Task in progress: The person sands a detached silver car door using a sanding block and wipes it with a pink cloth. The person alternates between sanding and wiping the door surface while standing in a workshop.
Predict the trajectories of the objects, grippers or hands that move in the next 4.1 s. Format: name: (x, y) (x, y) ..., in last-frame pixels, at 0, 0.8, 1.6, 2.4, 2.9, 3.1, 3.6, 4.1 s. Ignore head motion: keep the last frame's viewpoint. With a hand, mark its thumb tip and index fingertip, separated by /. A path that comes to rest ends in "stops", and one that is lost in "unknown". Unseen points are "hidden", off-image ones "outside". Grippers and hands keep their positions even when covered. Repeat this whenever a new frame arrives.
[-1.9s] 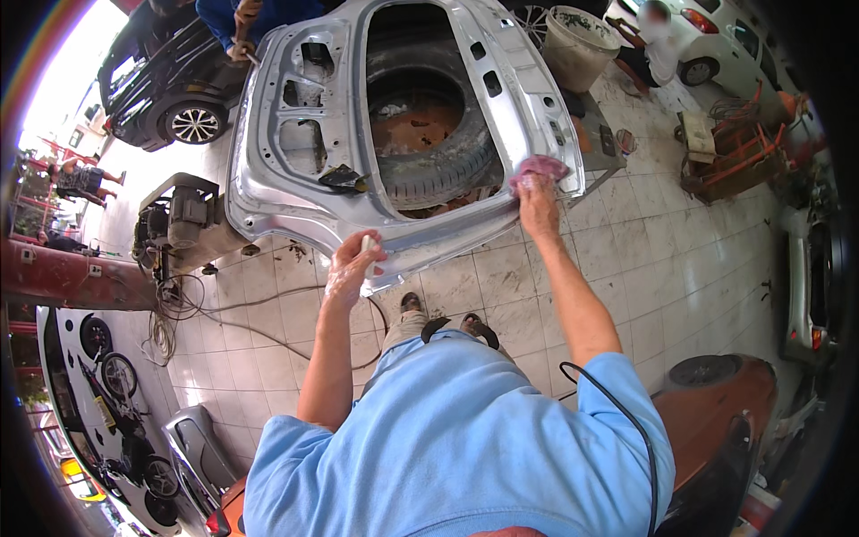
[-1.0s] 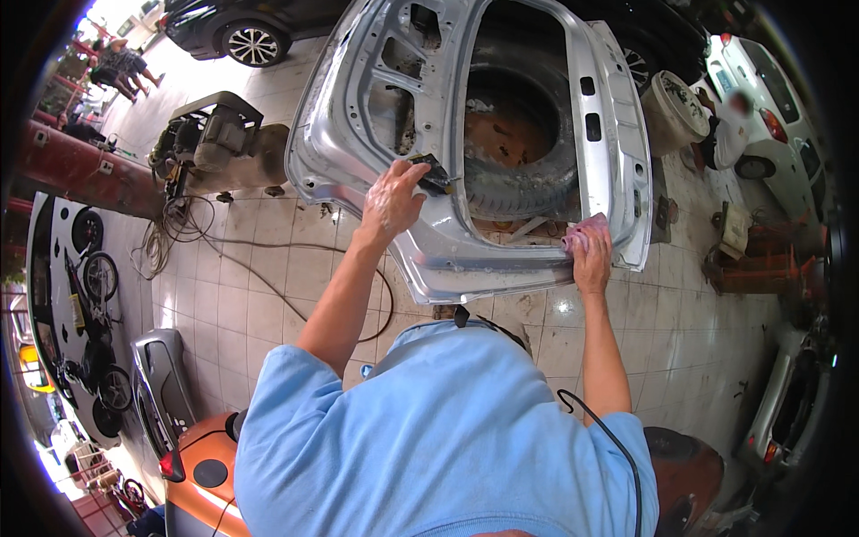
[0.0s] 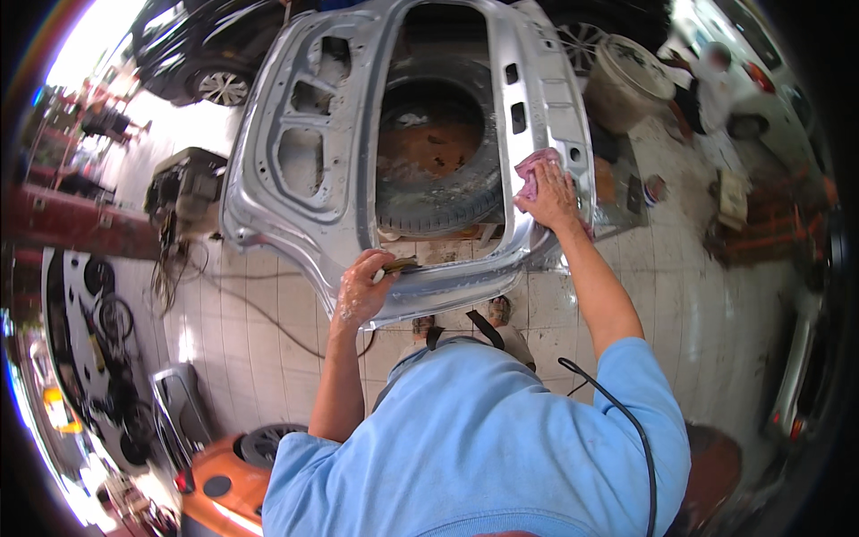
pink cloth: (536, 172) (536, 218) (584, 230) (544, 231) (541, 228) (542, 227) (522, 234) (510, 230)
white rectangular block: (380, 274) (382, 283) hidden (476, 190) (464, 188) stops
worn black and yellow sandpaper: (400, 266) (407, 270) (422, 203) (427, 204) stops
left hand: (395, 275)/(394, 259) (401, 276)/(398, 261) (412, 185)/(395, 176) (478, 204)/(473, 174) (400, 205)/(385, 191) (423, 206)/(410, 188) (459, 265)/(450, 239) (510, 241)/(509, 202)
right hand: (518, 199)/(540, 161) (539, 223)/(538, 211) (584, 222)/(605, 200) (535, 248)/(541, 220) (534, 246)/(537, 220) (535, 242)/(539, 217) (525, 228)/(526, 214) (551, 232)/(573, 211)

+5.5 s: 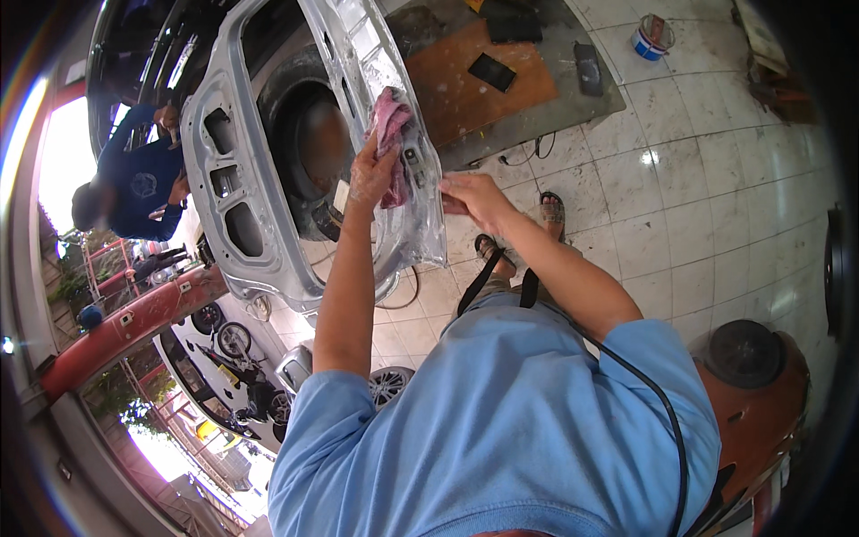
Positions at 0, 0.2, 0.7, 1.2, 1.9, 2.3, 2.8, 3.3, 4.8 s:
pink cloth: (391, 132) (395, 133) (410, 176) (414, 172) (412, 156) (412, 152) (411, 151) (399, 143) (389, 123)
black and yellow sanding pad: (491, 72) (491, 72) (486, 68) (514, 78) (462, 129) (430, 90) (434, 92) (383, 20) outside
left hand: (398, 146)/(388, 128) (404, 163)/(386, 139) (420, 213)/(399, 177) (422, 208)/(405, 171) (420, 191)/(408, 157) (417, 185)/(404, 155) (421, 188)/(404, 152) (421, 174)/(385, 149) (410, 134)/(378, 128)
right hand: (440, 181)/(432, 181) (440, 177)/(432, 182) (499, 75)/(506, 54) (511, 101)/(515, 104) (434, 147)/(457, 151) (430, 115)/(455, 94) (435, 112)/(463, 73) (381, 31)/outside outside

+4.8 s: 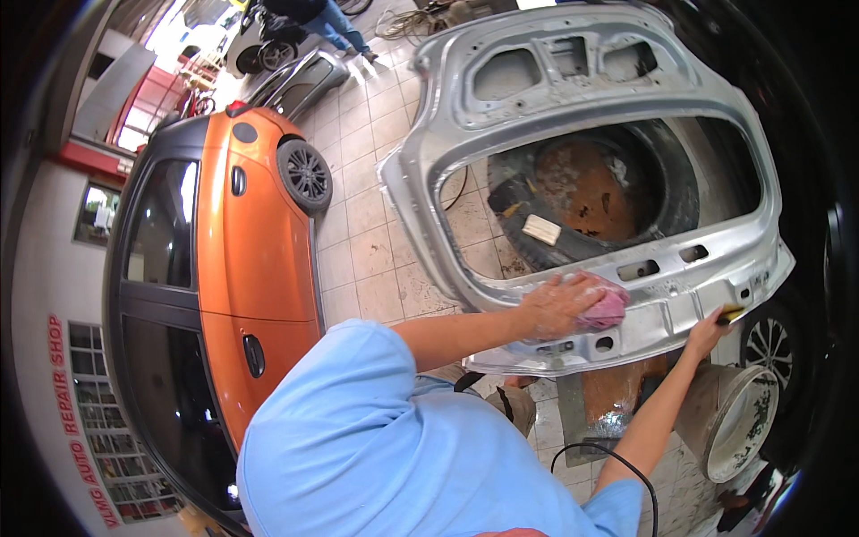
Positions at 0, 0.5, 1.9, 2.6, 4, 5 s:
pink cloth: (603, 305) (582, 309) (518, 319) (523, 327) (536, 332) (579, 326)
black and yellow sanding pad: (729, 315) (598, 381) (427, 266) (443, 287) (465, 342) (468, 342)
left hand: (588, 324)/(601, 289) (552, 337)/(577, 311) (433, 251)/(436, 257) (458, 284)/(458, 288) (477, 344)/(476, 347) (475, 359)/(476, 344)
right hand: (713, 311)/(728, 313) (581, 358)/(576, 369) (494, 367)/(515, 305) (505, 377)/(525, 327) (534, 367)/(542, 338) (576, 364)/(591, 333)

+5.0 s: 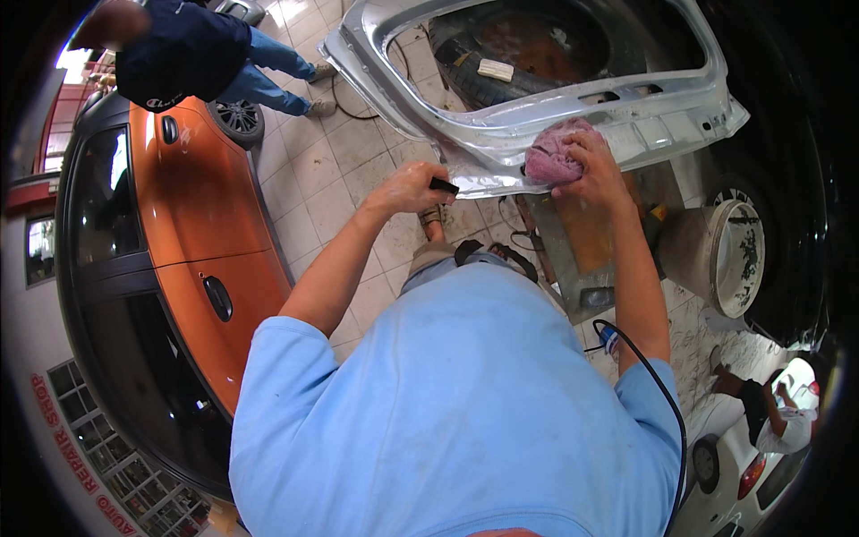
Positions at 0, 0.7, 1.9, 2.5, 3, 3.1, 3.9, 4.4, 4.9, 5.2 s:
pink cloth: (554, 153) (555, 152) (557, 153) (518, 180) (498, 178) (499, 179) (502, 180) (504, 183) (506, 183) (499, 179)
black and yellow sanding pad: (444, 187) (455, 190) (459, 185) (378, 140) (436, 153) (440, 163) (387, 108) (391, 117) (341, 73) (339, 71)
left hand: (456, 202)/(453, 189) (466, 204)/(462, 190) (456, 199)/(453, 184) (402, 136)/(403, 143) (450, 154)/(452, 161) (454, 162)/(456, 169) (387, 97)/(393, 101) (390, 105)/(396, 109) (342, 60)/(348, 65) (337, 54)/(342, 58)
right hand: (561, 192)/(569, 158) (557, 196)/(562, 158) (563, 193)/(568, 154) (504, 206)/(508, 174) (496, 191)/(498, 173) (493, 195)/(500, 175) (495, 206)/(507, 176) (491, 199)/(518, 186) (488, 196)/(517, 191) (483, 194)/(512, 189)

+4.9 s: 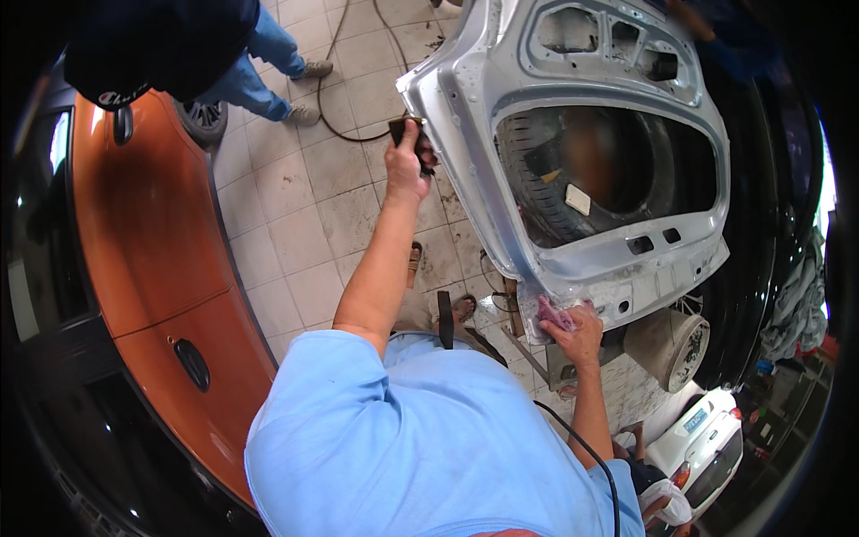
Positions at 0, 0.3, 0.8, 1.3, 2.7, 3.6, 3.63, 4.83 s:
pink cloth: (557, 314) (553, 311) (548, 312) (551, 325) (548, 316) (545, 300) stops
black and yellow sanding pad: (404, 130) (394, 120) (381, 71) (446, 27) (425, 63) (440, 207) (447, 221) (513, 228)
left hand: (410, 113)/(415, 122) (399, 97)/(399, 101) (396, 71)/(390, 78) (458, 29)/(455, 34) (434, 70)/(428, 76) (451, 195)/(447, 207) (461, 212)/(456, 224) (516, 221)/(504, 219)
right hand: (542, 325)/(564, 322) (540, 324)/(561, 321) (536, 321)/(555, 321) (538, 325)/(552, 326) (540, 323)/(554, 325) (538, 308)/(554, 305) (538, 309)/(554, 305) (537, 300)/(551, 297)

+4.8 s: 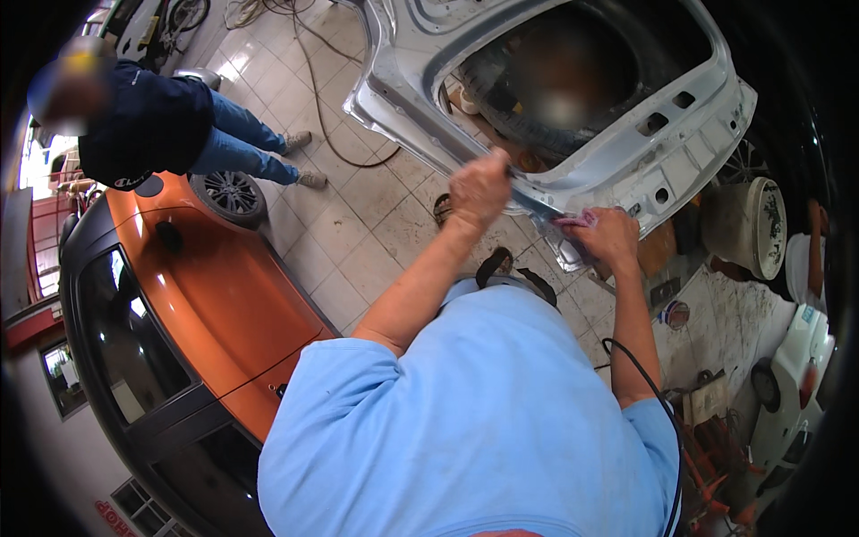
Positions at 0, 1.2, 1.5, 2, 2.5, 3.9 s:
black and yellow sanding pad: (509, 170) (393, 74) (382, 48) (401, 79) (404, 74) (392, 28)
left hand: (508, 163)/(496, 166) (405, 78)/(388, 82) (398, 60)/(383, 61) (409, 73)/(394, 70) (412, 66)/(402, 61) (398, 32)/(388, 29)

